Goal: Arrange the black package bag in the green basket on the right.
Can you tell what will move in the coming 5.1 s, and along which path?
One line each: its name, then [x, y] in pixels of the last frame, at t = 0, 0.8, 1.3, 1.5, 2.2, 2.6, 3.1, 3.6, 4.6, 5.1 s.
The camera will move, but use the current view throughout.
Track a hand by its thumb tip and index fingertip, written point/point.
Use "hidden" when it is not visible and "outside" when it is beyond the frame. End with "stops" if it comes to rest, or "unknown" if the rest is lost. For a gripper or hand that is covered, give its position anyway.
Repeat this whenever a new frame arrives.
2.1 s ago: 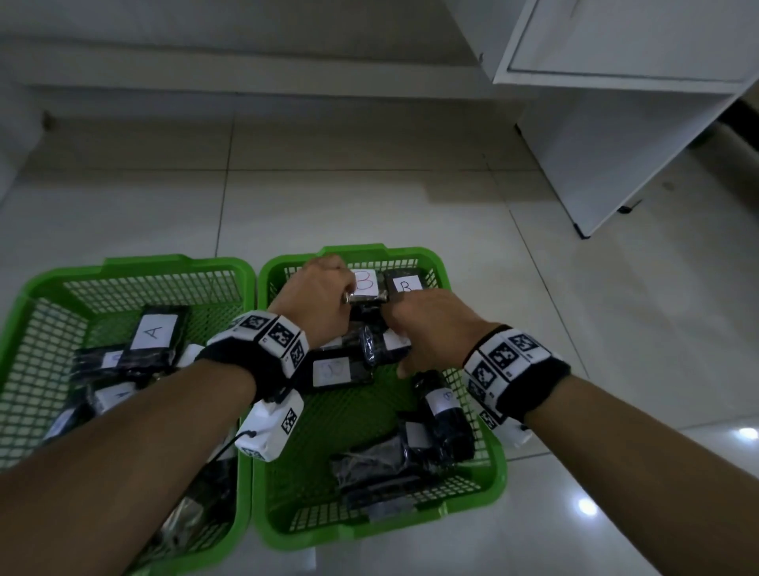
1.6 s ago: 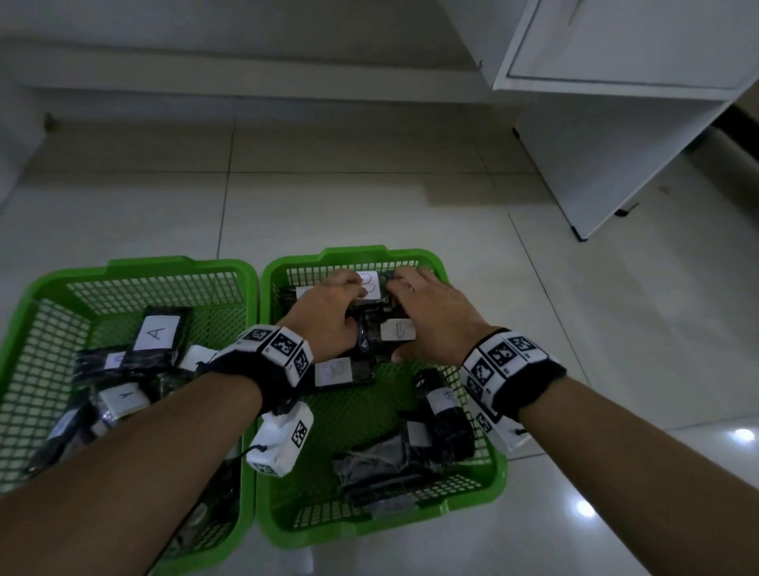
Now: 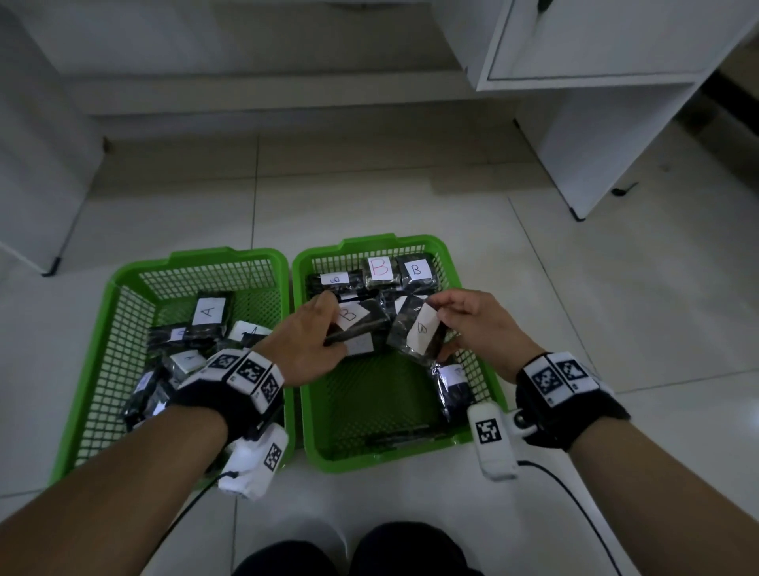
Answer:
small black package labelled B: [419, 329] [410, 369] [400, 351] [394, 364] [384, 368] stops
long black package labelled B: [403, 436] [403, 436] [403, 436] [403, 436] [403, 408] [366, 354] [363, 335] [360, 313] [360, 274] [348, 305]
flat black package labelled B: [357, 321] [349, 306] [349, 306] [347, 306] [347, 306] [347, 306] [347, 306] [347, 306] [347, 306] hidden
left hand: [341, 346]/[337, 324] [341, 328]/[342, 290] [345, 327]/[333, 304] [361, 339]/[352, 336] [380, 424]/[376, 404] [333, 366]/[335, 347] [336, 343]/[337, 328] [339, 338]/[335, 291] [342, 292]/[344, 266] [341, 330]/[342, 299]
right hand: [443, 315]/[428, 311] [428, 352]/[411, 349] [426, 351]/[418, 335] [422, 357]/[420, 342] [395, 384]/[408, 404] [376, 372]/[380, 346] [382, 347]/[374, 329] [372, 338]/[377, 289] [378, 285]/[380, 269] [410, 295]/[403, 280]

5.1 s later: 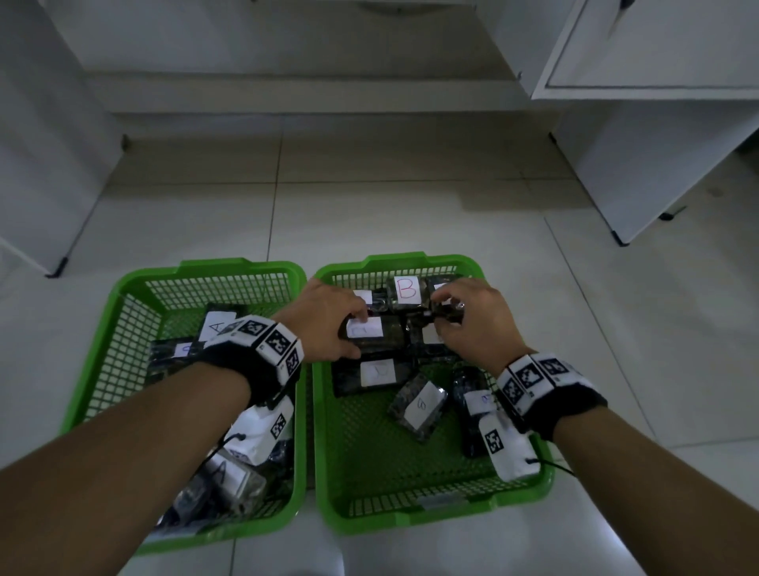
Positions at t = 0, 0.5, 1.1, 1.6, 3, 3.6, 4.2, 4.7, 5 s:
small black package labelled B: [420, 405] [420, 405] [420, 405] [420, 405] [420, 405] [417, 441] [365, 301] [359, 288] [353, 291]
rolled black package labelled B: [474, 410] [474, 410] [479, 417] [455, 394] [436, 378] [440, 380] [448, 383] stops
left hand: [363, 359]/[365, 323] [362, 359]/[368, 312] [368, 348]/[374, 312] [341, 362]/[343, 337] [405, 428]/[383, 418] [409, 434]/[388, 435] [348, 318]/[352, 319] [330, 336]/[317, 292] [329, 338]/[318, 289]
right hand: [440, 322]/[433, 304] [444, 342]/[433, 327] [460, 395]/[472, 372] [450, 415]/[457, 377] [446, 373]/[448, 368] [454, 380]/[457, 379] [418, 322]/[425, 327] [384, 286]/[384, 281] [373, 283]/[378, 284]

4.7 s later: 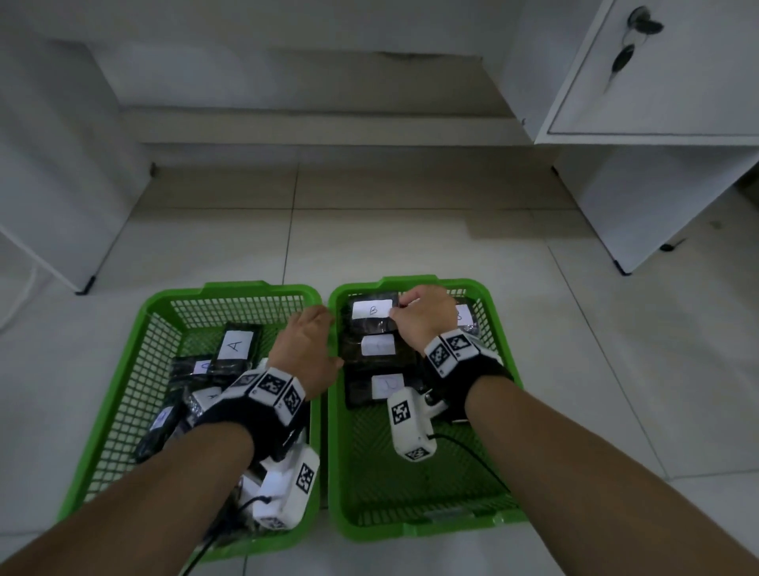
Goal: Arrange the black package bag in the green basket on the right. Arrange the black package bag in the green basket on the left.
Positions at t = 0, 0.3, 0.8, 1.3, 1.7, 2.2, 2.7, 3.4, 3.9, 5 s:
long flat black package labelled A: [184, 470] [184, 470] [184, 470] [184, 470] [184, 470] [184, 470] [192, 478] [185, 437] [190, 320] [179, 309]
small black package labelled A: hidden hidden hidden hidden [250, 485] [250, 485] [247, 481] [252, 465] [263, 329] [269, 327]
left hand: [343, 358]/[332, 315] [343, 359]/[333, 312] [341, 362]/[333, 318] [274, 366]/[274, 326] [139, 451]/[121, 413] [81, 468]/[110, 418] [185, 475]/[185, 423] [150, 387]/[155, 395] [158, 298]/[164, 299] [158, 310]/[158, 286]
right hand: [396, 310]/[396, 306] [386, 307]/[390, 308] [379, 333]/[369, 330] [321, 387]/[324, 390] [299, 434]/[312, 400] [286, 448]/[289, 416] [241, 512]/[252, 482] [253, 428]/[253, 442] [277, 313]/[275, 318] [278, 313]/[275, 315]

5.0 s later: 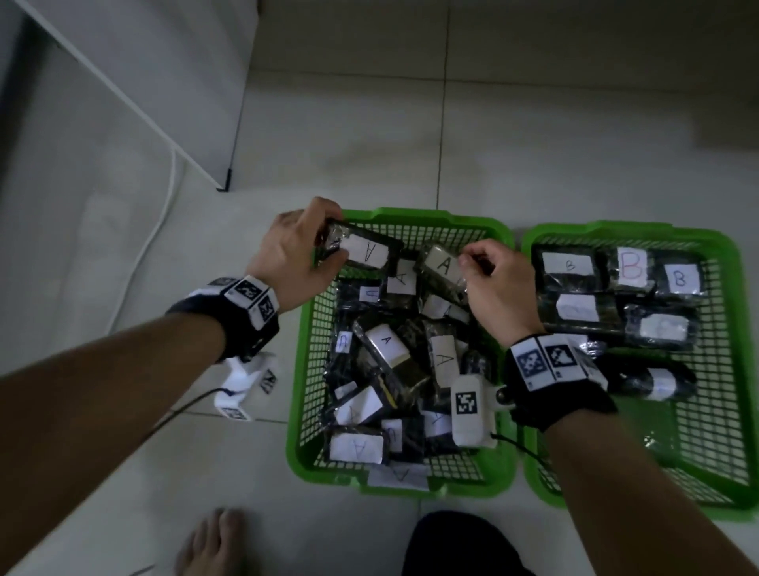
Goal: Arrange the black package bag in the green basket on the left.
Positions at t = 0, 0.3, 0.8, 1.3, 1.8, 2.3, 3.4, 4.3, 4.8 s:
long flat black package labelled A: [362, 248] [347, 254] [370, 231] [372, 225] [376, 259] [342, 260] [312, 256] [309, 260] [328, 266]
small black package labelled A: [446, 268] [444, 269] [438, 262] [454, 261] [433, 272] hidden hidden hidden [440, 287]
flat black package labelled A: [402, 279] [402, 279] [402, 279] [402, 279] [402, 279] [402, 279] [378, 311] [363, 272] [366, 278]
left hand: [339, 247]/[336, 216] [350, 228]/[358, 190] [395, 192]/[399, 184] [375, 191]/[404, 189] [367, 232]/[385, 224] [343, 232]/[361, 233] [309, 226]/[312, 218] [302, 229]/[310, 221] [336, 235]/[333, 220]
right hand: [464, 257]/[459, 259] [461, 254]/[456, 250] [458, 235]/[442, 246] [434, 301]/[464, 245] [431, 299]/[447, 270] [437, 274]/[435, 265] [409, 325]/[383, 302] [407, 257]/[400, 270] [389, 253]/[372, 228]

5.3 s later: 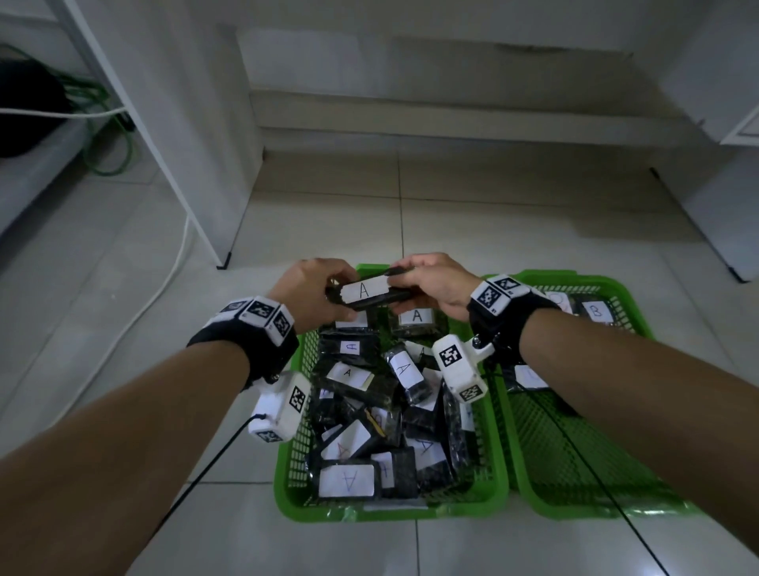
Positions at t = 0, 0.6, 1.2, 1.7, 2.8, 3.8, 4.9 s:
long flat black package labelled A: [370, 290] [353, 311] [359, 288] [376, 293] [365, 312] stops
small black package labelled A: [415, 319] [413, 326] [404, 313] [426, 285] [402, 312] hidden hidden
long thick black package labelled A: [356, 380] [356, 380] [356, 380] [356, 380] [356, 380] [356, 380] [352, 305]
left hand: [359, 316]/[356, 282] [334, 321]/[337, 294] [335, 305]/[336, 285] [365, 312]/[357, 292] [334, 321]/[339, 313] [313, 311]/[309, 275] [330, 285]/[323, 274]
right hand: [390, 286]/[386, 279] [432, 335]/[428, 321] [419, 321]/[425, 312] [431, 311]/[448, 297] [424, 321]/[418, 310] [383, 323]/[385, 311] [387, 329]/[386, 294]

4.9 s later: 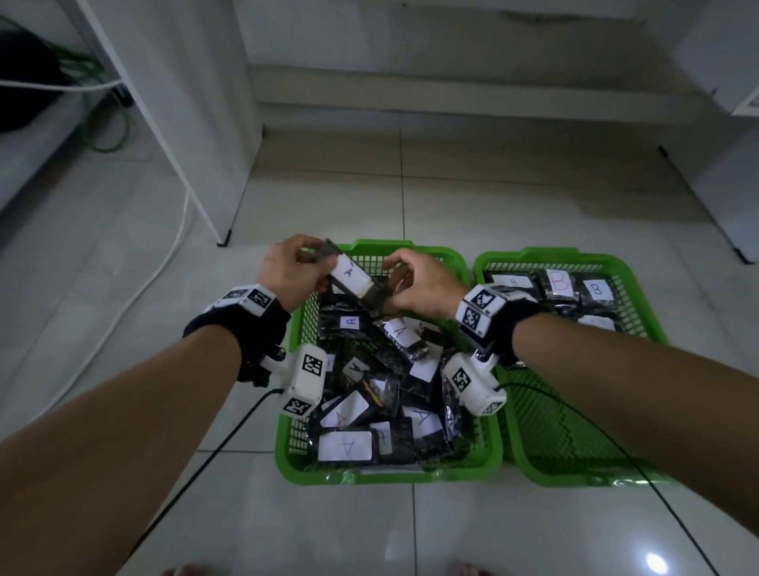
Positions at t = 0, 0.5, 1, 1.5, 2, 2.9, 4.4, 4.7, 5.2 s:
long thick black package labelled A: [352, 278] [326, 283] [363, 335] [372, 368] [372, 368] [372, 368] [338, 244] [316, 265] [334, 275]
rolled black package labelled A: [403, 337] [394, 325] [423, 278] [415, 263] [375, 297] [417, 318] [417, 318] hidden hidden
small wrapped package labelled A: hidden hidden [414, 333] [414, 333] [414, 333] [444, 295] [405, 295] [352, 318] hidden
left hand: [330, 260]/[323, 250] [302, 259]/[299, 261] [357, 298]/[357, 300] [365, 316]/[362, 317] [354, 281]/[350, 284] [389, 315]/[388, 311] [340, 271]/[318, 253] [321, 287]/[295, 276] [339, 297]/[312, 281]
right hand: [387, 304]/[386, 270] [396, 345]/[401, 321] [416, 295]/[416, 271] [425, 277]/[419, 259] [419, 318]/[419, 314] [454, 293]/[453, 298] [403, 315]/[400, 293] [357, 336]/[360, 310] [373, 384]/[388, 372]

